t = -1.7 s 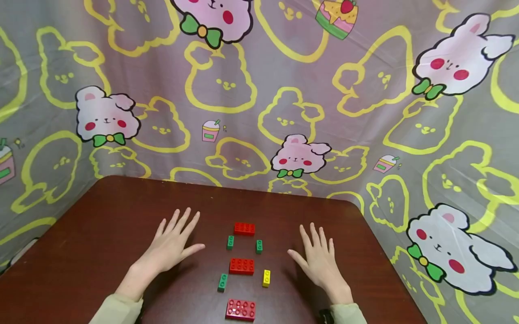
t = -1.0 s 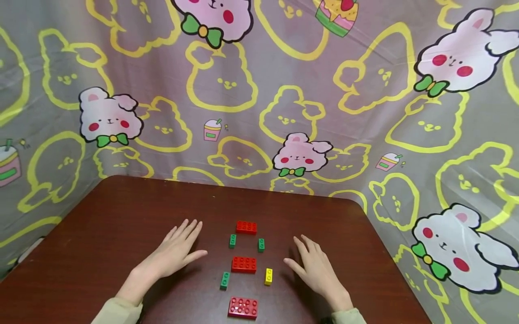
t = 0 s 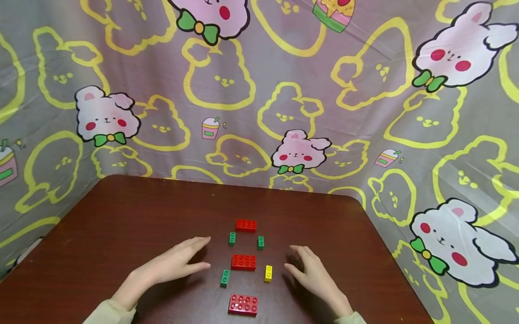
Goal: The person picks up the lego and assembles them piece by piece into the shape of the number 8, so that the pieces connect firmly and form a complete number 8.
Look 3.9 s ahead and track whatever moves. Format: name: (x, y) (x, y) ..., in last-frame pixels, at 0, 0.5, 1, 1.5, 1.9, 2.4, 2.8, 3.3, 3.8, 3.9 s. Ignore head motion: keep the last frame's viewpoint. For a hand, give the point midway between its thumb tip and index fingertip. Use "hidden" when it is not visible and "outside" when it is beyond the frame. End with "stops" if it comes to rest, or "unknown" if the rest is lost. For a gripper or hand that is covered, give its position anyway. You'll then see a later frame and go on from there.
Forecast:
left hand: (209, 253) (213, 261) (217, 266) (219, 270) (220, 273) (222, 276) stops
right hand: (287, 257) (283, 266) (283, 272) (281, 280) (277, 286) (269, 294) (263, 299) (257, 302) (253, 304) (252, 305)

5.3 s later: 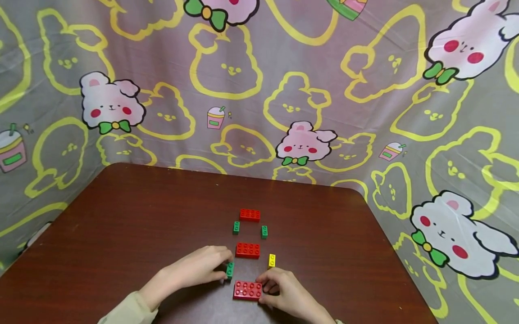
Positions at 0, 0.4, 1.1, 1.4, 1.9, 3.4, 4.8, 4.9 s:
small green lego brick: (230, 271) (232, 277) (236, 285) stops
left hand: (230, 271) (232, 279) (235, 287) stops

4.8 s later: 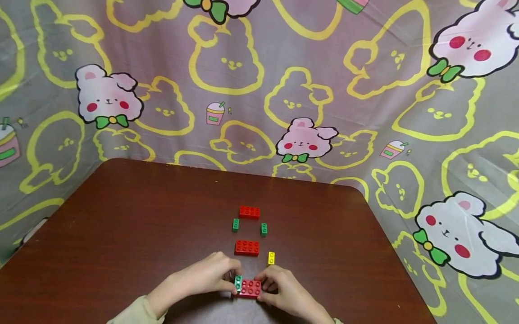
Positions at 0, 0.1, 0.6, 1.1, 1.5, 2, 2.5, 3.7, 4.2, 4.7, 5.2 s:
right hand: (254, 292) (254, 292) (255, 293) (260, 279) (265, 266) (269, 261) (268, 261) (267, 261) (268, 262) (267, 265) (266, 270)

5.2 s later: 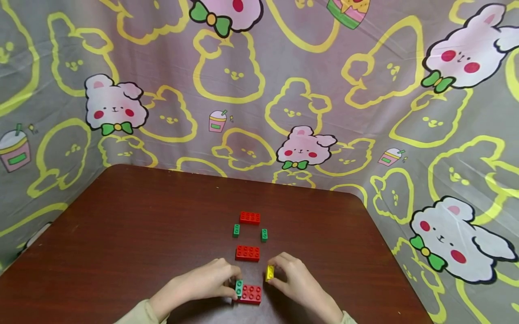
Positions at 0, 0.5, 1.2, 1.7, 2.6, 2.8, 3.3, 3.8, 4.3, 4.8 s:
small yellow lego brick: (270, 273) (268, 279) (265, 286) (263, 288) (259, 291) stops
right hand: (267, 274) (266, 282) (261, 289) (259, 292) stops

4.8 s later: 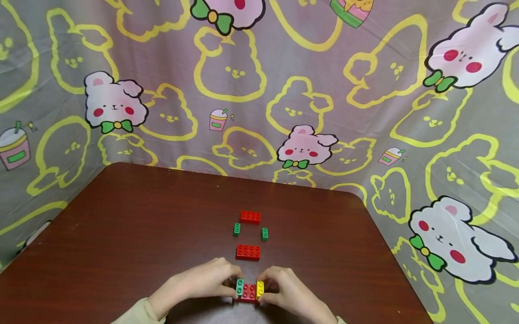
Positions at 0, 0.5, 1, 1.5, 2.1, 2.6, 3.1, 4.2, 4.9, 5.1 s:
left hand: (239, 294) (237, 281) (238, 259) (237, 251) (240, 253) stops

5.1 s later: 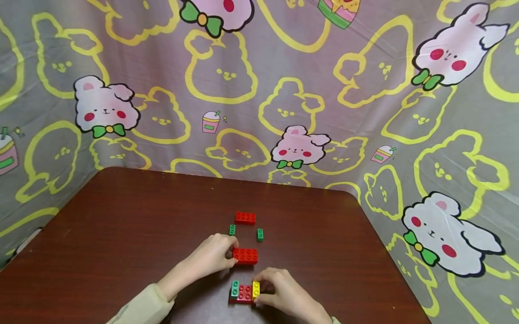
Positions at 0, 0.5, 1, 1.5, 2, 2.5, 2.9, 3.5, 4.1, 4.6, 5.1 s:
red 2x4 lego brick: (245, 256) (246, 259) (245, 260) (247, 267) (249, 273) (249, 278) (247, 282) stops
left hand: (236, 256) (237, 261) (236, 261) (237, 269) (238, 275) (238, 281) (237, 284) (236, 288) stops
right hand: (252, 293) (252, 294) (254, 290) (260, 278) (258, 278) (258, 283) (257, 289) stops

